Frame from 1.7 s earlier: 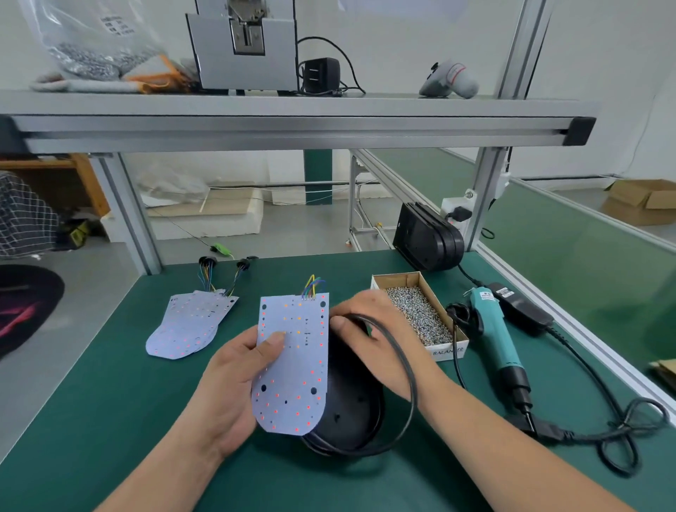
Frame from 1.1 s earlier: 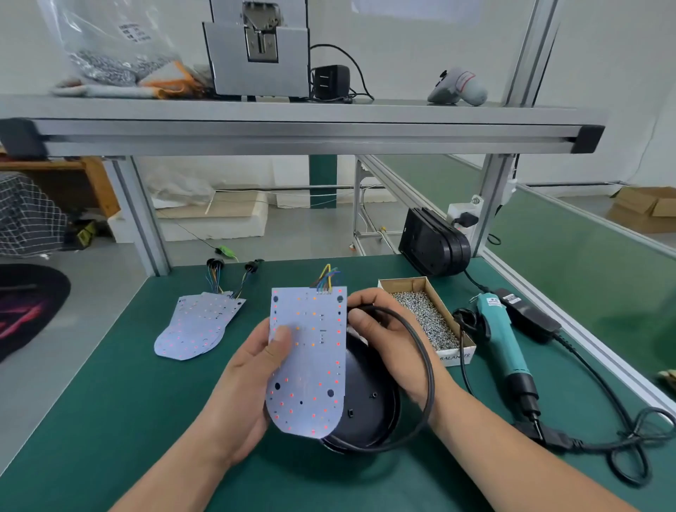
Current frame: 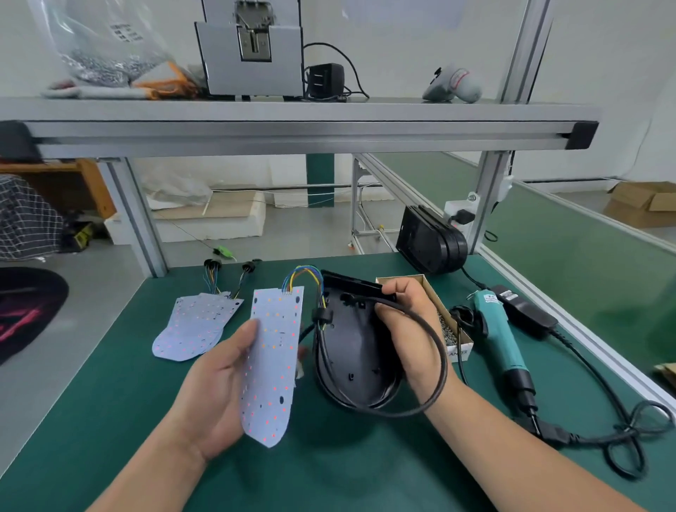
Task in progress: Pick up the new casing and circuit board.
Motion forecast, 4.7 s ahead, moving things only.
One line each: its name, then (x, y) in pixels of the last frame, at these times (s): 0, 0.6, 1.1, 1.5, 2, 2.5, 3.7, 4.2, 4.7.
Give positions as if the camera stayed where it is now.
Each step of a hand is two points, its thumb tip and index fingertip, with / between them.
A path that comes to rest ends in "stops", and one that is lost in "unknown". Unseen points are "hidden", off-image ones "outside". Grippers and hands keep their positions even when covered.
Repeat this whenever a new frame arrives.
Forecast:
white LED circuit board with black cable: (271, 364) (305, 363) (306, 361) (310, 363) (331, 378) (332, 378) (335, 383) (343, 385) (315, 365)
black plastic casing: (357, 343) (359, 332) (346, 325) (338, 304) (328, 312) (328, 311) (328, 318) (326, 321) (290, 314)
left hand: (264, 323)/(292, 324) (277, 332)/(306, 327) (278, 335)/(303, 328) (285, 335)/(304, 330) (306, 357)/(317, 360) (305, 357)/(304, 367) (309, 361)/(307, 376) (315, 363)/(309, 386) (290, 343)/(281, 375)
right hand: (376, 311)/(378, 294) (382, 309)/(370, 296) (363, 301)/(368, 313) (428, 264)/(416, 273) (415, 264)/(398, 279) (428, 262)/(417, 271) (368, 307)/(368, 299) (368, 309)/(367, 305) (403, 273)/(385, 289)

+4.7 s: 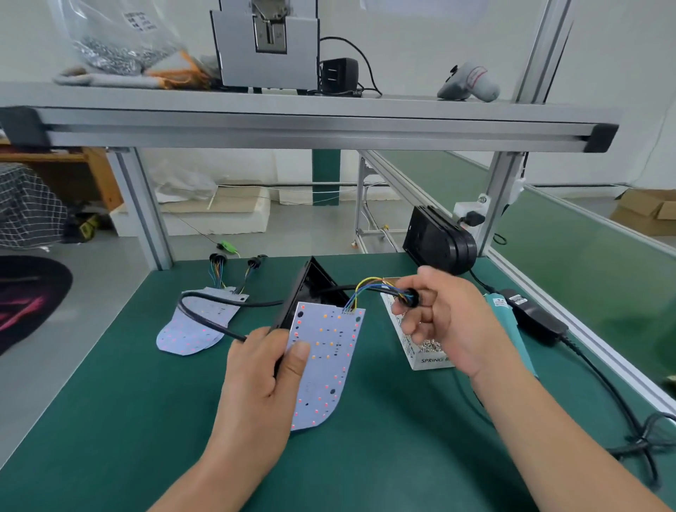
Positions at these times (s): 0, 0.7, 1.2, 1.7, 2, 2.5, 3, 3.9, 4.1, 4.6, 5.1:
white LED circuit board with black cable: (322, 364) (369, 375) (386, 364) (400, 386) (391, 388) (384, 397) (381, 395) (380, 396) (381, 397) (377, 387) (354, 385)
black plastic casing: (301, 311) (341, 328) (357, 326) (340, 339) (340, 341) (329, 357) (329, 363) (328, 356) (330, 357) (320, 353) (339, 355)
left hand: (298, 340)/(288, 373) (350, 365)/(341, 377) (372, 380)/(381, 348) (328, 372)/(322, 308) (343, 391)/(331, 317) (311, 347)/(317, 310) (313, 356)/(311, 307) (318, 358)/(309, 302) (325, 362)/(304, 308) (299, 348)/(300, 309) (347, 367)/(324, 325)
right hand: (414, 273)/(394, 289) (394, 274)/(367, 302) (360, 296)/(370, 286) (365, 288)/(362, 278) (344, 292)/(351, 278) (336, 302)/(327, 289) (343, 306)/(346, 309) (337, 296)/(339, 302) (339, 296)/(344, 309) (353, 324)/(338, 287) (368, 305)/(361, 288)

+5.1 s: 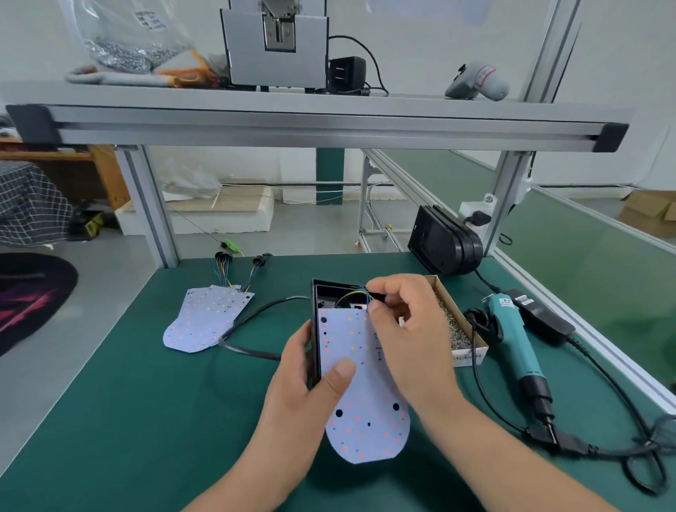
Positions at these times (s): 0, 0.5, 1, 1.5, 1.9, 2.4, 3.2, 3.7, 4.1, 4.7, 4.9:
white LED circuit board with black cable: (361, 384) (360, 398) (341, 390) (330, 380) (318, 360) (324, 362) (325, 338) (328, 348) (336, 343) stops
black plastic casing: (346, 354) (358, 363) (346, 362) (329, 360) (312, 338) (315, 341) (320, 335) (326, 345) (334, 341) stops
left hand: (354, 366)/(331, 324) (337, 364)/(341, 342) (322, 352)/(339, 341) (313, 340)/(317, 336) (288, 329)/(292, 322) (289, 324)/(292, 325) (290, 318)/(301, 324) (311, 336)/(306, 331) (335, 368)/(316, 332) (336, 370)/(320, 335) (332, 364)/(323, 333)
right hand: (375, 304)/(368, 287) (362, 339)/(347, 335) (367, 338)/(361, 336) (378, 313)/(374, 289) (342, 366)/(377, 330) (354, 372)/(357, 318) (363, 343)/(366, 326) (352, 357)/(369, 318) (361, 343)/(362, 321) (351, 382)/(354, 313) (353, 396)/(349, 309)

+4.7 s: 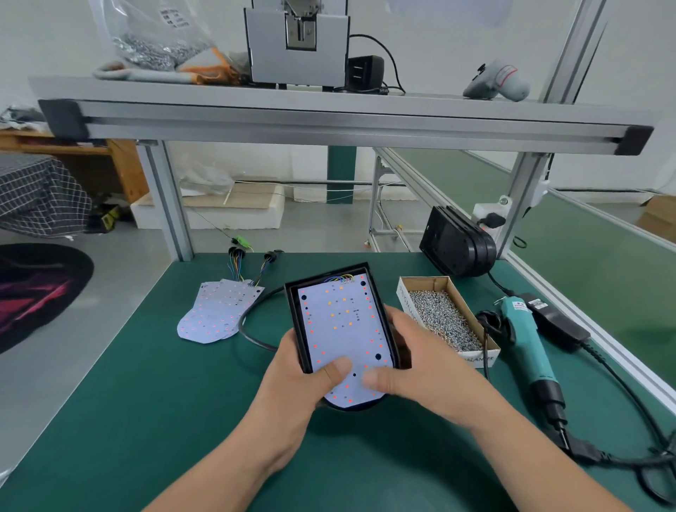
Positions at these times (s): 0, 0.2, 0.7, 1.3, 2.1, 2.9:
white LED circuit board with black cable: (343, 340) (346, 339) (347, 342) (364, 380) (364, 380) (314, 374)
black plastic casing: (342, 338) (345, 337) (346, 342) (363, 382) (364, 383) (323, 375)
left hand: (347, 366)/(331, 331) (344, 360)/(334, 330) (347, 365)/(338, 330) (339, 347)/(346, 335) (342, 341)/(344, 331) (304, 330)/(330, 341)
right hand: (362, 379)/(366, 310) (363, 392)/(361, 306) (373, 368)/(366, 304) (371, 337)/(366, 328) (378, 326)/(373, 321) (378, 335)/(371, 336)

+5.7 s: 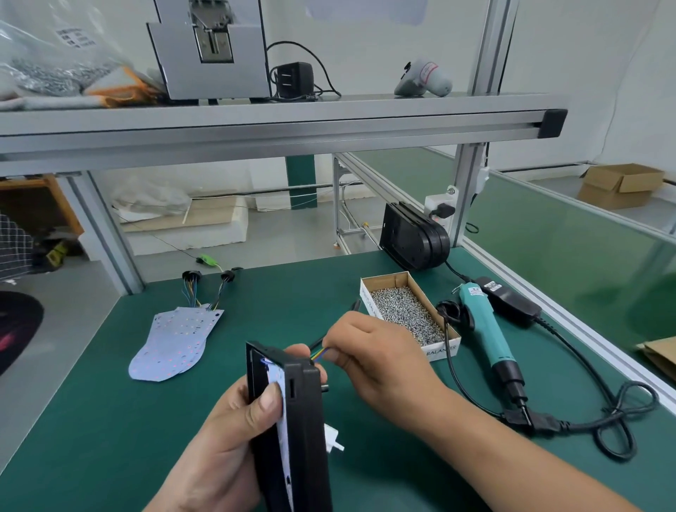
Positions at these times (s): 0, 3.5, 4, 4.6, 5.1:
white LED circuit board with black cable: (279, 433) hidden hidden hidden (303, 427)
black plastic casing: (296, 435) (272, 435) (284, 433) (282, 428) (299, 422)
left hand: (281, 448)/(314, 363) (287, 407)/(311, 339) (299, 381)/(311, 346) (297, 396)/(311, 338) (288, 386)/(291, 349)
right hand: (330, 342)/(335, 348) (309, 363)/(298, 383) (319, 358)/(302, 357) (319, 353)/(300, 345) (319, 359)/(294, 334)

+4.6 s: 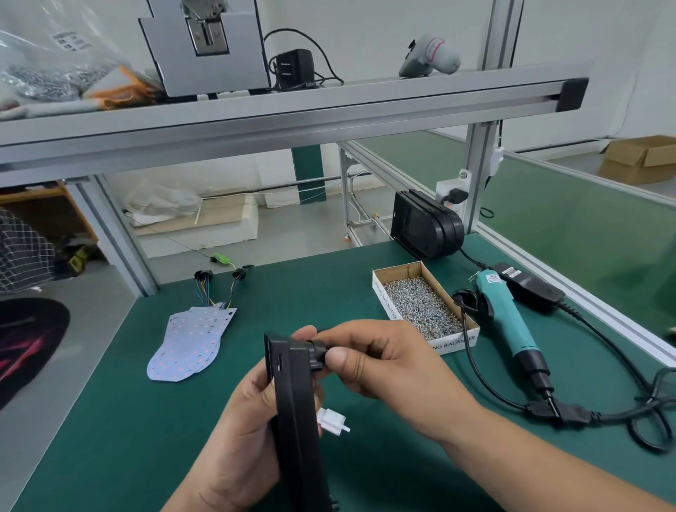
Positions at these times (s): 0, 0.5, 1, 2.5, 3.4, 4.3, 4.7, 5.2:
white LED circuit board with black cable: hidden (319, 426) (321, 426) (319, 399) (325, 405) (358, 430) (360, 429) (344, 428)
black plastic casing: (297, 428) (314, 421) (317, 421) (321, 390) (324, 393) (361, 432) (362, 430) (344, 428)
left hand: (310, 396)/(324, 334) (302, 384)/(303, 346) (295, 388)/(299, 347) (312, 381)/(292, 351) (313, 380)/(309, 345) (277, 376)/(289, 342) (274, 367)/(276, 346) (283, 357)/(282, 344)
right hand: (332, 349)/(312, 342) (332, 356)/(305, 331) (337, 362)/(316, 339) (349, 385)/(331, 341) (345, 376)/(323, 339) (351, 345)/(362, 363) (351, 348)/(355, 353) (466, 284)/(483, 289)

